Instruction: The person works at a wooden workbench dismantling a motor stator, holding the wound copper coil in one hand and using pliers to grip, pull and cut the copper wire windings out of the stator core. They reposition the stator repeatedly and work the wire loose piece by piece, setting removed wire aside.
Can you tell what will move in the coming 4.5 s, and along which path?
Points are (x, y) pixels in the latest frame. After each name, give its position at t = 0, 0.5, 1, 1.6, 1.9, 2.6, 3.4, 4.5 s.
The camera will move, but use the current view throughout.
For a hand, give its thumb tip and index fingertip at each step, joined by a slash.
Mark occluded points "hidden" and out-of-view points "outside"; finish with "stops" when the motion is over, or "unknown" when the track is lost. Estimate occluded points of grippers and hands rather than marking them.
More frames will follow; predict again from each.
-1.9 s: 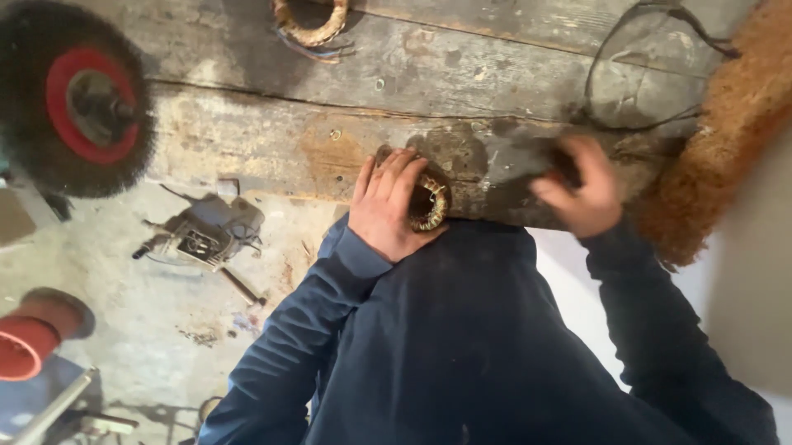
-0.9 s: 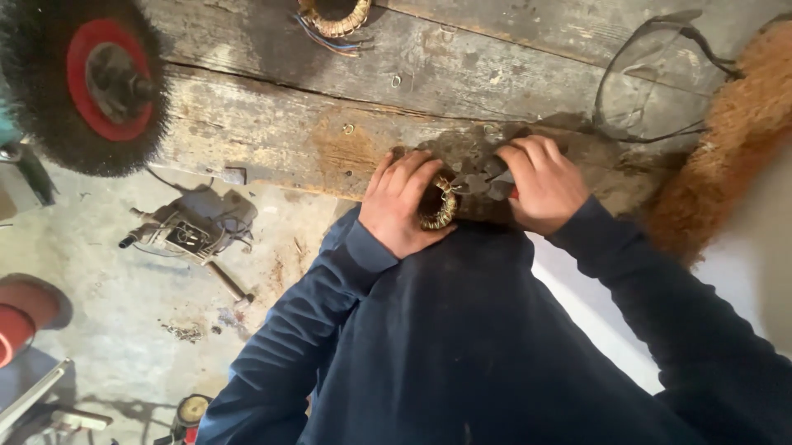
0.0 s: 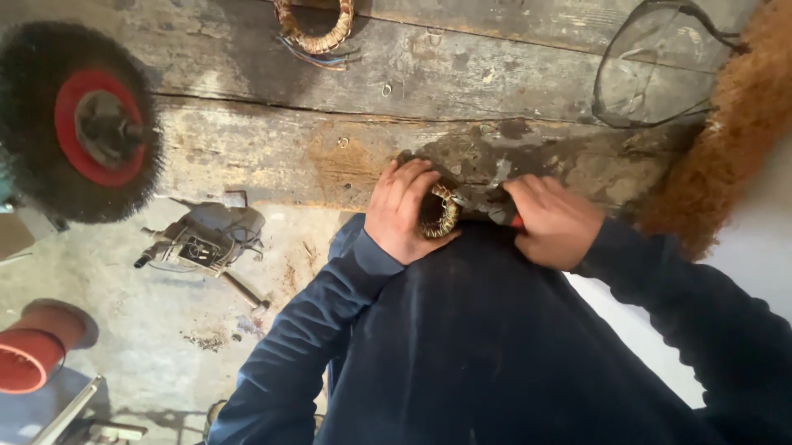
motor stator with copper windings: (436, 210) (433, 207) (429, 216) (426, 217) (427, 216) (425, 215) (420, 206) (451, 207)
red-handled cutting pliers: (495, 209) (478, 217) (471, 243) (477, 236) (481, 228) (477, 229) (476, 236) (580, 190)
left hand: (454, 230)/(434, 172) (455, 228)/(433, 171) (445, 234)/(433, 177) (439, 239)/(436, 179) (437, 240)/(436, 177) (439, 237)/(436, 176) (438, 231)/(415, 164) (446, 192)/(445, 179)
right hand: (523, 234)/(507, 188) (501, 250)/(504, 221) (474, 282)/(461, 253) (482, 266)/(479, 235) (487, 256)/(490, 210) (490, 253)/(498, 205) (490, 251)/(489, 218) (469, 192)/(467, 181)

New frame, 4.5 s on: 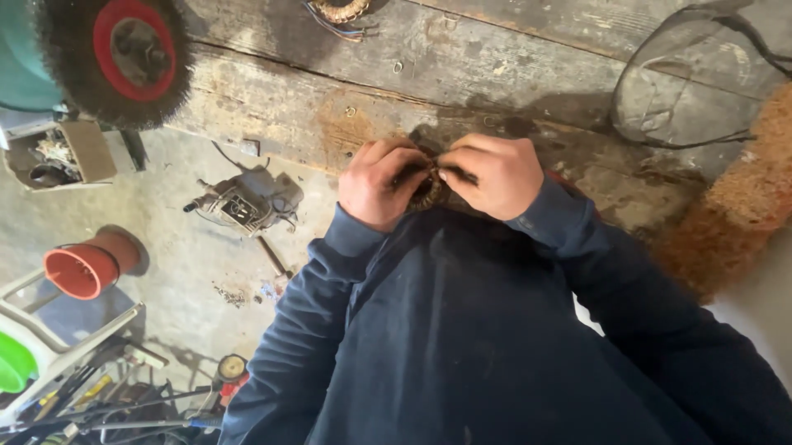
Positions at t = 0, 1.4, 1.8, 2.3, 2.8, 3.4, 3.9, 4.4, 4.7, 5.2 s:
motor stator with copper windings: (423, 185) (409, 185) (403, 182) (399, 177) (397, 179) stops
red-handled cutting pliers: (559, 183) (491, 248) (462, 219) (454, 202) (450, 200) (438, 190) (435, 185) (440, 192) (439, 206) (438, 216)
left hand: (421, 171)/(419, 156) (415, 176)/(424, 164) (404, 165)/(410, 153) (399, 185)/(408, 140) (398, 186)/(408, 142) (405, 204)/(401, 135) stops
right hand: (443, 173)/(442, 161) (486, 267)/(468, 233) (460, 250)/(470, 215) (456, 240)/(470, 190) (466, 230)/(468, 194) (448, 223)/(457, 187) (458, 229)/(460, 168) (444, 211)/(460, 187) (425, 226)/(444, 212) (434, 230)/(425, 243)

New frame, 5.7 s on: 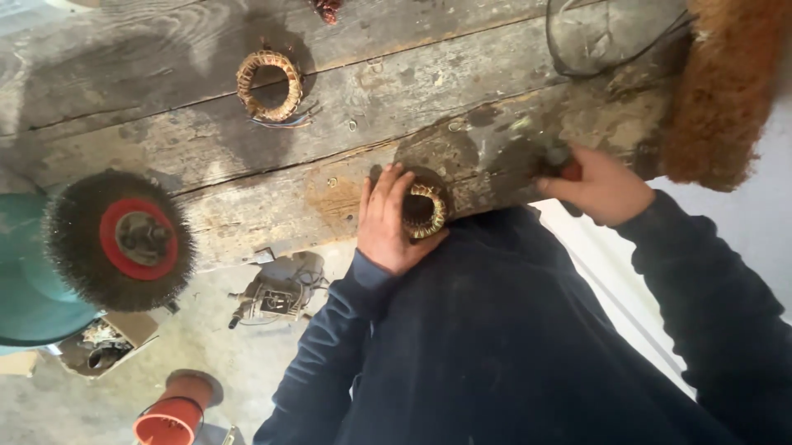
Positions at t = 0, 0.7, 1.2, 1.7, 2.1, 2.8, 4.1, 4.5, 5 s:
motor stator with copper windings: (422, 210) (427, 202) (420, 195) (416, 183) (415, 190) (419, 189) (434, 191) (424, 196) (437, 302)
red-handled cutting pliers: (554, 158) (548, 137) (548, 137) (548, 137) (548, 137) (548, 137) (548, 137) (556, 131) (550, 187)
left hand: (441, 231)/(407, 174) (417, 196)/(410, 183) (420, 192)/(406, 180) (418, 193)/(403, 182) (416, 195)/(406, 174) (416, 202)/(413, 188) (455, 191)/(409, 158) (454, 210)/(400, 164) (417, 336)/(458, 258)
right hand: (542, 186)/(542, 184) (444, 194)/(440, 180) (439, 188)/(438, 170) (439, 183)/(430, 166) (438, 176)/(429, 165) (442, 174)/(429, 160) (460, 191)/(452, 181) (547, 155)/(564, 105) (534, 228)/(524, 193)

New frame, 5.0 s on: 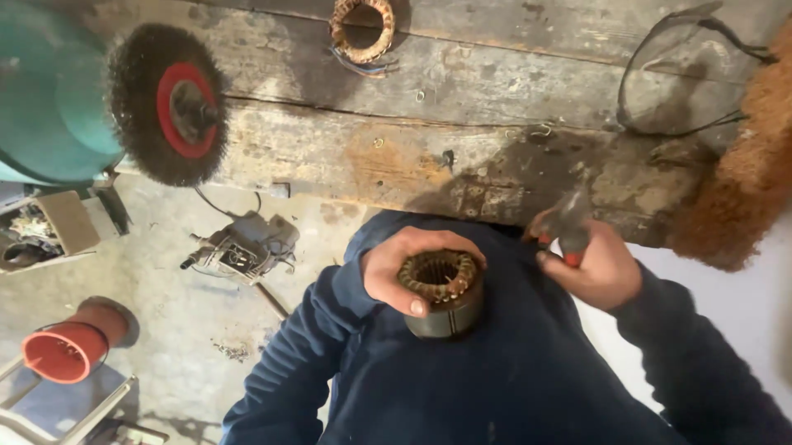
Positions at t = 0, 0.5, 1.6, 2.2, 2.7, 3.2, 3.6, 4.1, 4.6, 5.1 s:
motor stator with copper windings: (442, 290) (405, 321) (420, 312) (407, 297) (407, 283) (411, 275) (414, 273) (415, 278) (428, 287) (425, 315)
red-handled cutting pliers: (566, 227) (496, 288) (496, 297) (495, 283) (494, 282) (497, 269) (497, 269) (505, 282) (538, 277) (549, 303)
left hand: (417, 314)/(472, 258) (395, 357)/(435, 282) (403, 338)/(448, 273) (404, 331)/(414, 249) (417, 318)/(416, 237) (432, 309)/(411, 230) (437, 311)/(415, 232) (434, 314)/(417, 234) (441, 325)/(443, 252) (440, 337)/(432, 265)
right hand: (535, 260)/(534, 227) (535, 282)/(502, 236) (518, 310)/(478, 291) (521, 302)/(497, 248) (524, 300)/(502, 242) (528, 291)/(513, 233) (527, 291)/(514, 232) (537, 296)/(514, 249) (576, 285)/(561, 263) (607, 317)/(578, 275)

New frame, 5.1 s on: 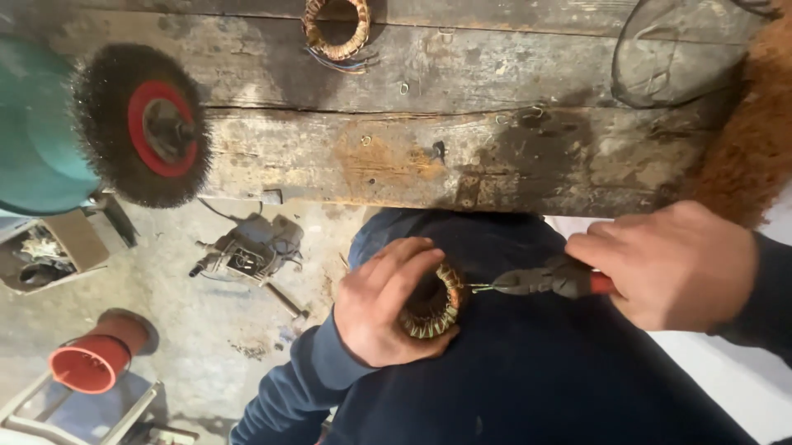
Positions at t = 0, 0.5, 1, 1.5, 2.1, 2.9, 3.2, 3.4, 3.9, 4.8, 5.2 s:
motor stator with copper windings: (432, 302) (410, 275) (438, 252) (449, 249) (451, 254) (447, 250) (452, 254) (450, 255) (450, 250) (448, 248) (448, 255)
red-handled cutting pliers: (557, 281) (529, 251) (572, 213) (523, 163) (525, 170) stops
left hand: (448, 323)/(434, 249) (433, 302)/(411, 232) (457, 267)/(441, 190) (469, 272)/(455, 186) (473, 269)/(454, 170) (470, 270)/(443, 169) (465, 278)/(463, 177) (464, 277)/(464, 178) (468, 266)/(455, 173) (465, 278)/(437, 172) (464, 283)/(460, 181)
right hand: (617, 289)/(584, 251) (573, 258)/(544, 219) (602, 222)/(583, 173) (525, 179)/(537, 136) (483, 249)/(481, 235) (491, 242)/(486, 227) (492, 244)/(479, 236) (483, 238)/(478, 226) (475, 232)/(475, 214) (481, 230)/(476, 221) (477, 261)/(470, 249)

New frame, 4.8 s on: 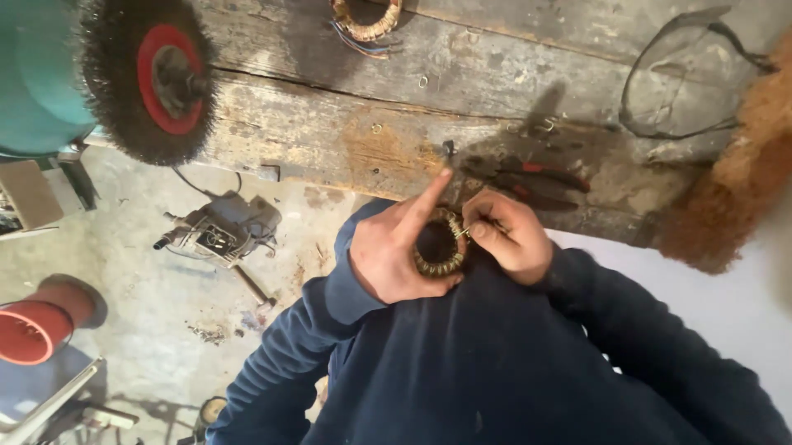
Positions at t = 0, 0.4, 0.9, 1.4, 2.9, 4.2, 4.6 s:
motor stator with copper windings: (439, 244) (439, 251) (438, 249) (440, 251) (434, 248) (419, 244) (413, 236)
left hand: (453, 276)/(438, 166) (451, 281)/(460, 177) (449, 274)/(443, 167) (451, 280)/(457, 176) (425, 232)/(453, 217) (405, 244)/(409, 248) (398, 239)/(402, 235)
right hand: (471, 230)/(467, 221) (466, 260)/(460, 247) (447, 237)/(450, 230) (474, 237)/(470, 242) (462, 253)/(466, 232) (444, 261)/(417, 192) (423, 278)/(398, 190)

